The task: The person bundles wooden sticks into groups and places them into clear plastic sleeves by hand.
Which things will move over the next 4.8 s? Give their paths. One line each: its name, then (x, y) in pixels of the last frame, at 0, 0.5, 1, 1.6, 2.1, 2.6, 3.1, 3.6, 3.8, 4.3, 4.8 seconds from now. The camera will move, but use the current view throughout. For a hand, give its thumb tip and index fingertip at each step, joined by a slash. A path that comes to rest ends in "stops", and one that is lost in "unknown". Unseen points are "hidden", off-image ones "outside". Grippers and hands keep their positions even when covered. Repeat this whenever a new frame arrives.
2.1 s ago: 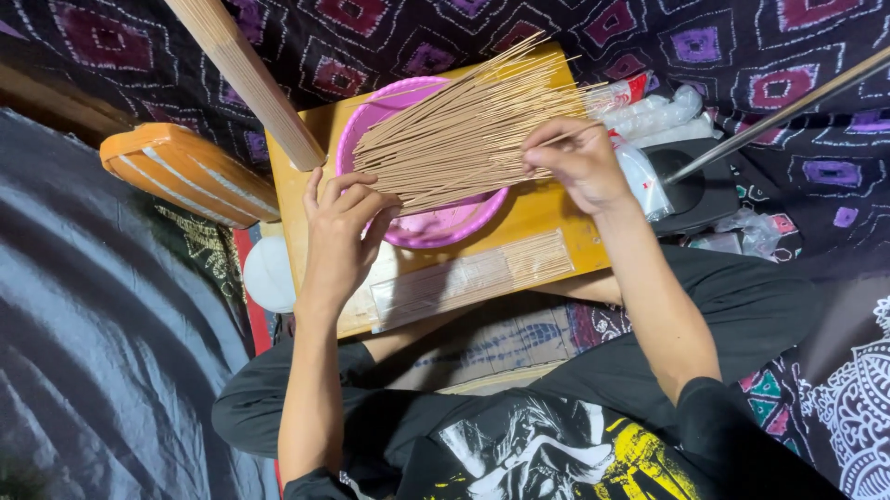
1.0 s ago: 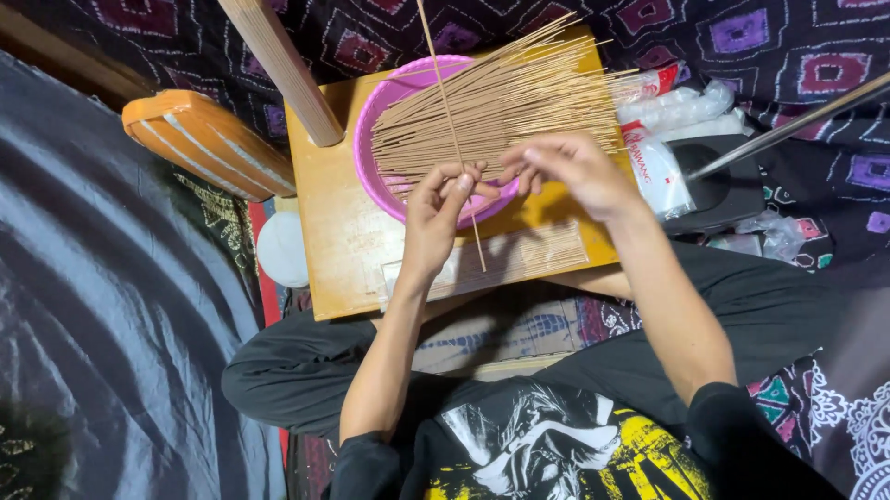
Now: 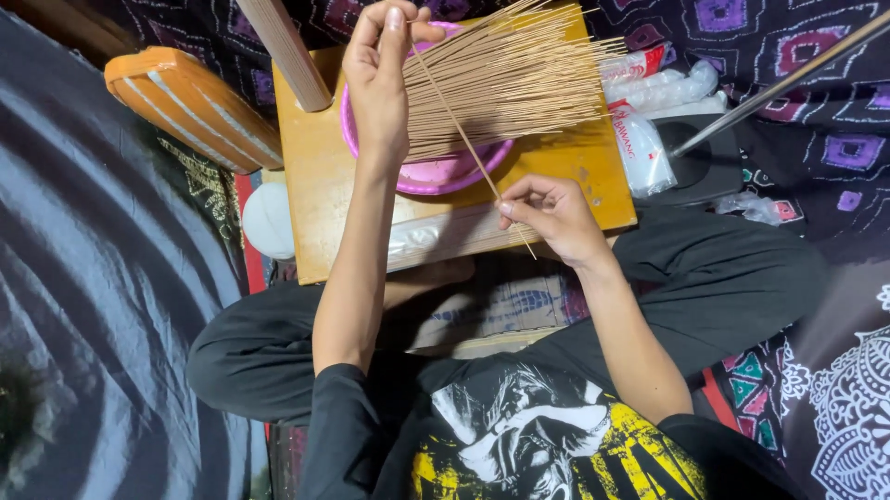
thin wooden stick: (466, 139) (498, 115) (479, 126) (442, 123) (489, 147) (415, 163) (479, 151) (453, 169) (495, 160) (443, 176) (500, 157)
left hand: (396, 16)/(416, 15) (513, 143)/(514, 137) (441, 87)/(444, 98) (481, 135)/(479, 136) (425, 141)/(423, 137) (500, 171)/(495, 160) (337, 150)/(356, 166) (483, 169)/(479, 162) (403, 164)/(401, 161) (532, 181)/(526, 167) (397, 159)/(395, 157)
right hand: (505, 213)/(500, 205) (515, 160)/(516, 151) (549, 177)/(541, 169) (526, 151)/(516, 146) (572, 159)/(561, 155) (511, 168)/(499, 162) (586, 152)/(576, 148) (544, 169)/(535, 165) (588, 162)/(583, 158) (535, 180)/(528, 172) (592, 163)/(588, 157)

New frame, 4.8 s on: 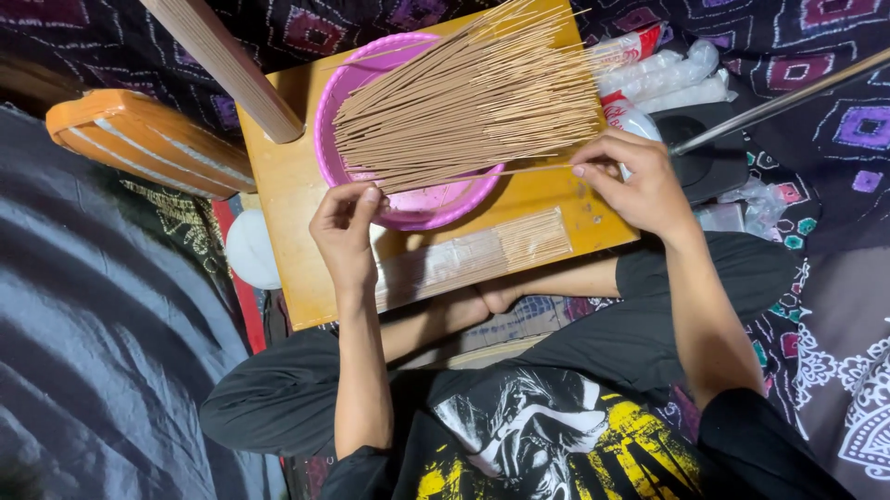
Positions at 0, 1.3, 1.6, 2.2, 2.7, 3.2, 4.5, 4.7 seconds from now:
thin wooden stick: (480, 175) (460, 151) (477, 114) (470, 132) (458, 164) (511, 117) (512, 162) (514, 159)
left hand: (373, 189)/(371, 187) (323, 38)/(337, 67) (491, 178)/(486, 150) (486, 162)/(478, 162) (347, 51)/(367, 72) (484, 204)/(486, 196) (459, 195)/(452, 192) (449, 198)/(442, 194)
right hand: (576, 170)/(571, 165) (521, 235)/(511, 232) (508, 210)/(504, 197) (501, 226)/(498, 223) (497, 248)/(492, 244) (493, 175)/(487, 166) (491, 175)/(483, 150) (513, 158)/(512, 145)

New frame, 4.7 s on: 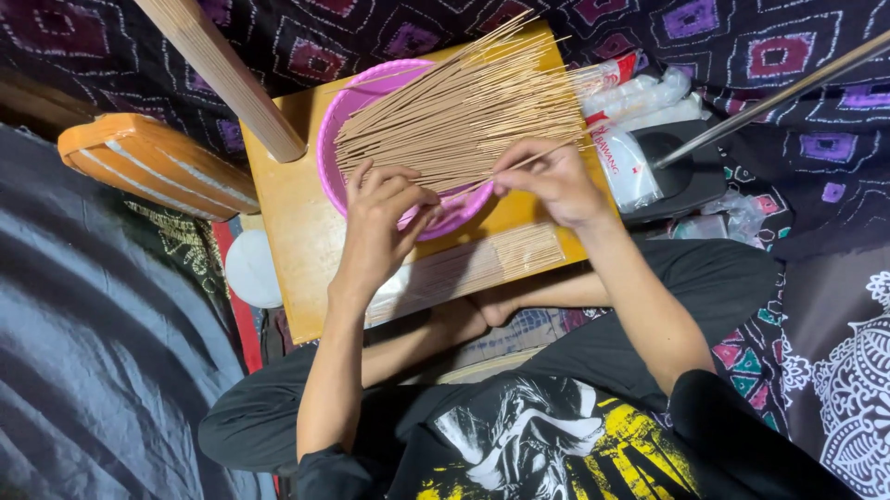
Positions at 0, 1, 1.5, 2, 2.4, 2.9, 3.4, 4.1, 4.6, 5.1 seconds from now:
thin wooden stick: (501, 175) (471, 155) (427, 143) (471, 145) (436, 196) (536, 169) (646, 218) (592, 223) (540, 228) (499, 235)
left hand: (441, 211)/(434, 208) (477, 233)/(483, 223) (493, 196)/(487, 197) (334, 152)/(331, 159) (494, 203)/(491, 195) (395, 214)/(398, 228) (516, 252)/(510, 245) (483, 266)/(482, 249) (430, 273)/(427, 256) (433, 277)/(432, 255)

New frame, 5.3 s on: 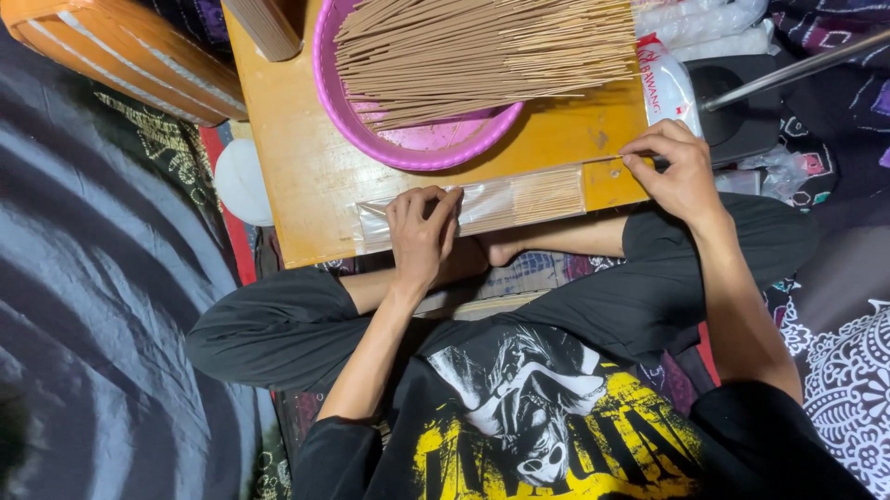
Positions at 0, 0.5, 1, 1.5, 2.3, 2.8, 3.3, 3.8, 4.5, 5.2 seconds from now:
thin wooden stick: (512, 174) (551, 165) (535, 166) (516, 167) (507, 167) (486, 173) (466, 178) (472, 180) (478, 184) (466, 180)
right hand: (629, 157)/(624, 151) (673, 157)/(670, 144) (658, 160)/(656, 151) (638, 154)/(634, 146) (629, 153)/(624, 146) (605, 150)/(599, 150) (580, 152)/(574, 154) (589, 160)/(578, 157) (600, 172)/(586, 170) (581, 162)/(570, 157)

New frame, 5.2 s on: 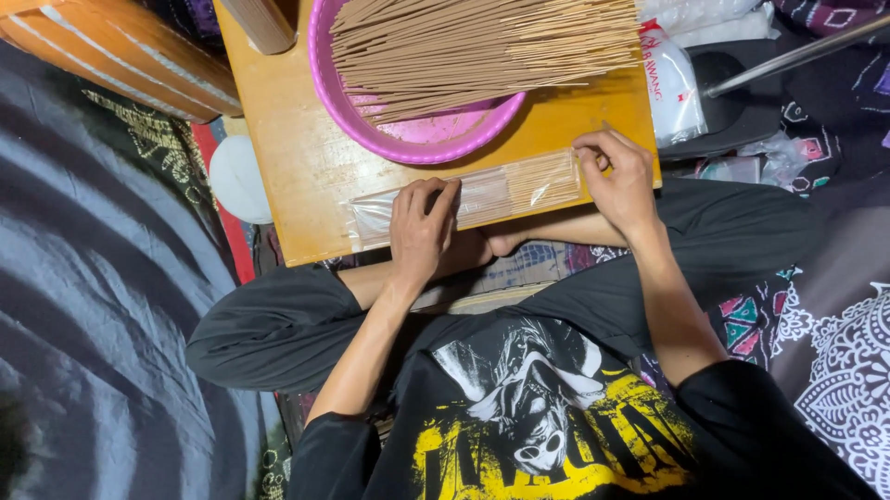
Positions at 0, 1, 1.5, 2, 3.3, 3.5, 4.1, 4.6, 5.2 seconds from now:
thin wooden stick: hidden hidden (464, 98) (420, 92) outside outside outside outside outside
left hand: (450, 206)/(459, 183) (457, 205)/(459, 175) (485, 163)/(485, 138) (499, 117)/(498, 111) outside unknown
right hand: (581, 154)/(570, 150) (540, 91)/(538, 85) (539, 80)/(540, 78) (524, 134)/(512, 125) (543, 88)/(531, 76) (541, 50)/(533, 39) (466, 47)/(465, 27) (467, 72)/(462, 63) (491, 55)/(490, 36)

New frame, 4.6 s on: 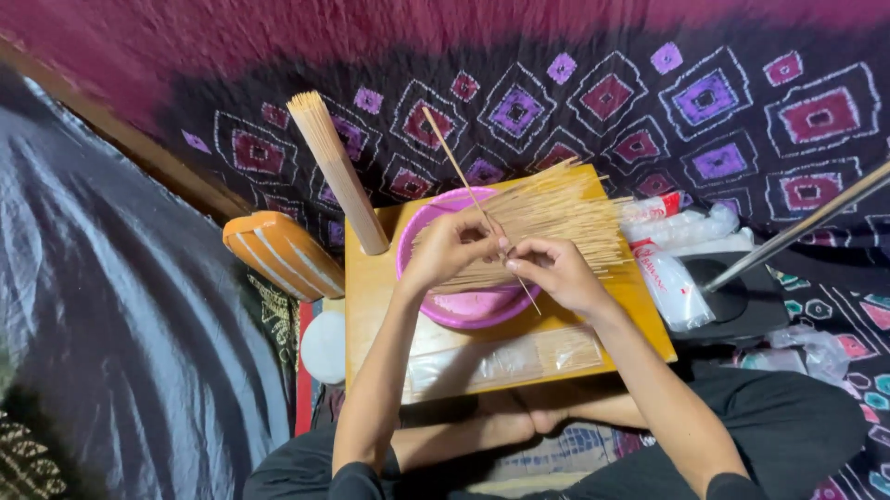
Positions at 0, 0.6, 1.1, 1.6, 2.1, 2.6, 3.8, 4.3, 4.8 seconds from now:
thin wooden stick: (483, 212) (505, 196) (502, 203) (519, 210) (515, 200) (511, 215) (520, 209) (496, 208) (520, 212)
left hand: (501, 245)/(496, 244) (466, 192)/(462, 184) (514, 245)/(510, 239) (447, 190)/(440, 192) (510, 274)/(513, 268) (507, 280)/(512, 274) (509, 284)/(516, 280) (503, 279)/(508, 275) (505, 284)/(515, 279)
right hand: (510, 271)/(506, 265) (528, 262)/(527, 251) (519, 271)/(517, 259) (526, 280)/(522, 274) (508, 241)/(504, 237) (515, 168)/(512, 167) (527, 160)/(520, 157) (499, 262)/(495, 264) (536, 155)/(533, 155)

